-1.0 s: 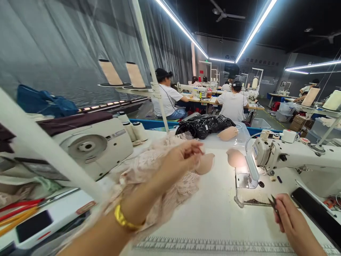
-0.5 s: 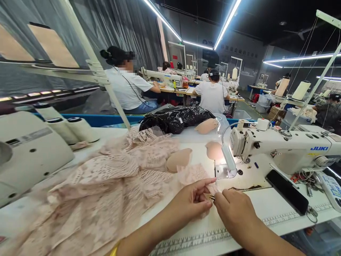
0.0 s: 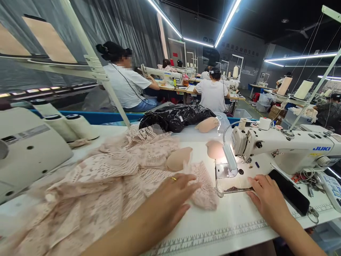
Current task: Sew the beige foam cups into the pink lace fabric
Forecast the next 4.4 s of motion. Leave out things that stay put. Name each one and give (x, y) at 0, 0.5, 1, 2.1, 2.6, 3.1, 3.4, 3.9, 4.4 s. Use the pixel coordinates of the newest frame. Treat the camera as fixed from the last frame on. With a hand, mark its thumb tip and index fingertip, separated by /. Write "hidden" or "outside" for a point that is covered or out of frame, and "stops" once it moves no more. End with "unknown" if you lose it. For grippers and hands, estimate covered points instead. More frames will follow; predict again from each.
small metal thread snips: (240, 190) (231, 189) stops
pink lace fabric piece: (202, 191) (212, 207) (218, 218) (213, 215) (209, 210) (211, 208) (212, 218) (223, 238) (205, 171)
beige foam cup: (178, 159) (178, 159) (178, 159) (178, 159) (183, 158) (200, 176) (214, 190) (222, 224) (214, 182)
right hand: (250, 189)/(247, 185) (225, 207)/(220, 203) (227, 200)/(225, 188) (228, 200)/(228, 197) (223, 183)/(225, 186) (228, 179)/(228, 185) (226, 182)/(226, 184) (230, 205)/(225, 213) (224, 184)/(220, 192)

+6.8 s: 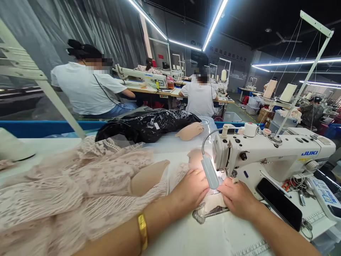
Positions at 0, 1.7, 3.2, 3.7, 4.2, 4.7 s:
pink lace fabric piece: (182, 174) (186, 237) (190, 234) (222, 254) (211, 237) (213, 236)
beige foam cup: hidden outside (212, 247) (213, 219) (214, 202) (214, 202)
left hand: (205, 186)/(207, 192) (191, 223)/(199, 213) (200, 235)/(212, 216) outside (201, 231)/(195, 240) unknown
right hand: (226, 193)/(217, 195) outside/(217, 224) (227, 241)/(228, 215) (226, 228)/(219, 218) (232, 205)/(221, 204) (231, 198)/(219, 199)

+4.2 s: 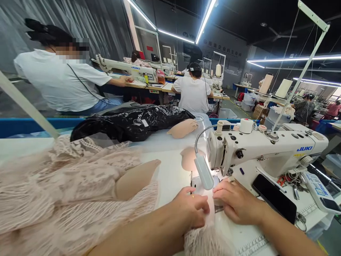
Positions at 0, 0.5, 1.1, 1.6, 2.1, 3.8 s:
pink lace fabric piece: (207, 238) (208, 236) (209, 232) (208, 214) (206, 213) (206, 198)
right hand: (228, 203)/(217, 204) (226, 196)/(215, 198) (227, 195)/(214, 197) (225, 196)/(214, 200) (220, 210)/(214, 218) (225, 198)/(214, 199)

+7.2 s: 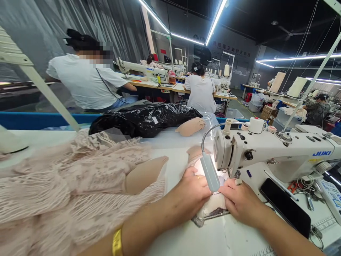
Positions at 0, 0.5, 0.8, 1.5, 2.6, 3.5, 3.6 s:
pink lace fabric piece: (200, 169) (197, 160) (197, 160) (197, 160) (197, 160) (204, 169) (199, 169)
pink lace fabric piece: (145, 196) (145, 196) (128, 240) (189, 238) (178, 240) (173, 228) (173, 227)
left hand: (206, 190)/(213, 196) (187, 182)/(190, 185) (130, 216)/(125, 216) (177, 231)/(185, 191) (187, 152)/(182, 151) (214, 159)/(215, 155) (206, 166)/(205, 163)
right hand: (229, 196)/(219, 198) (231, 195)/(220, 197) (231, 197)/(222, 202) (204, 231)/(204, 203) (196, 205)/(203, 211) unknown

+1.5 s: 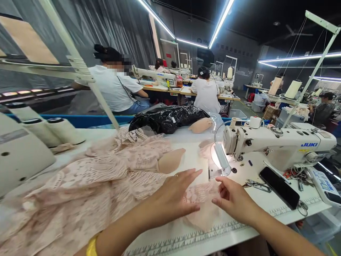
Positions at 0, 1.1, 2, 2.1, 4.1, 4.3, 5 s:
pink lace fabric piece: (208, 151) (208, 151) (211, 159) (208, 159) (200, 152) stops
beige foam cup: (215, 154) (215, 154) (213, 160) (211, 159) (188, 153) stops
pink lace fabric piece: (204, 204) (197, 203) (192, 198) (192, 197) (208, 192) (201, 178) (186, 177)
beige foam cup: hidden hidden hidden hidden (206, 183) (209, 178) (218, 183)
left hand: (196, 197)/(199, 173) (199, 144)/(195, 143) (220, 152)/(220, 148) (213, 157)/(212, 155) (194, 186)/(194, 189) (195, 189)/(199, 188) (207, 180)/(212, 189)
right hand: (214, 200)/(213, 182) (209, 180)/(213, 186) unknown

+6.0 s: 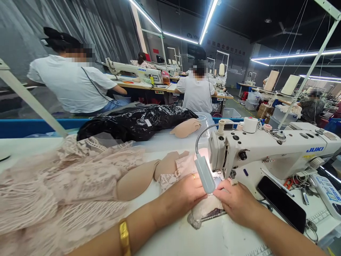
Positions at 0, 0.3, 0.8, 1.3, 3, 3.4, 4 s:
pink lace fabric piece: (172, 182) (172, 178) (169, 187) (174, 228) (177, 225) (167, 226) (218, 248)
beige foam cup: hidden hidden hidden outside (200, 233) (195, 234) (212, 222)
left hand: (207, 190)/(214, 196) (207, 186)/(212, 193) (193, 206)/(205, 207) (185, 239)/(187, 213) unknown
right hand: (227, 197)/(215, 199) (228, 198)/(216, 200) (208, 203)/(208, 192) outside/(191, 238) (208, 249)/(220, 196) outside/(217, 199) (226, 204)/(215, 211)

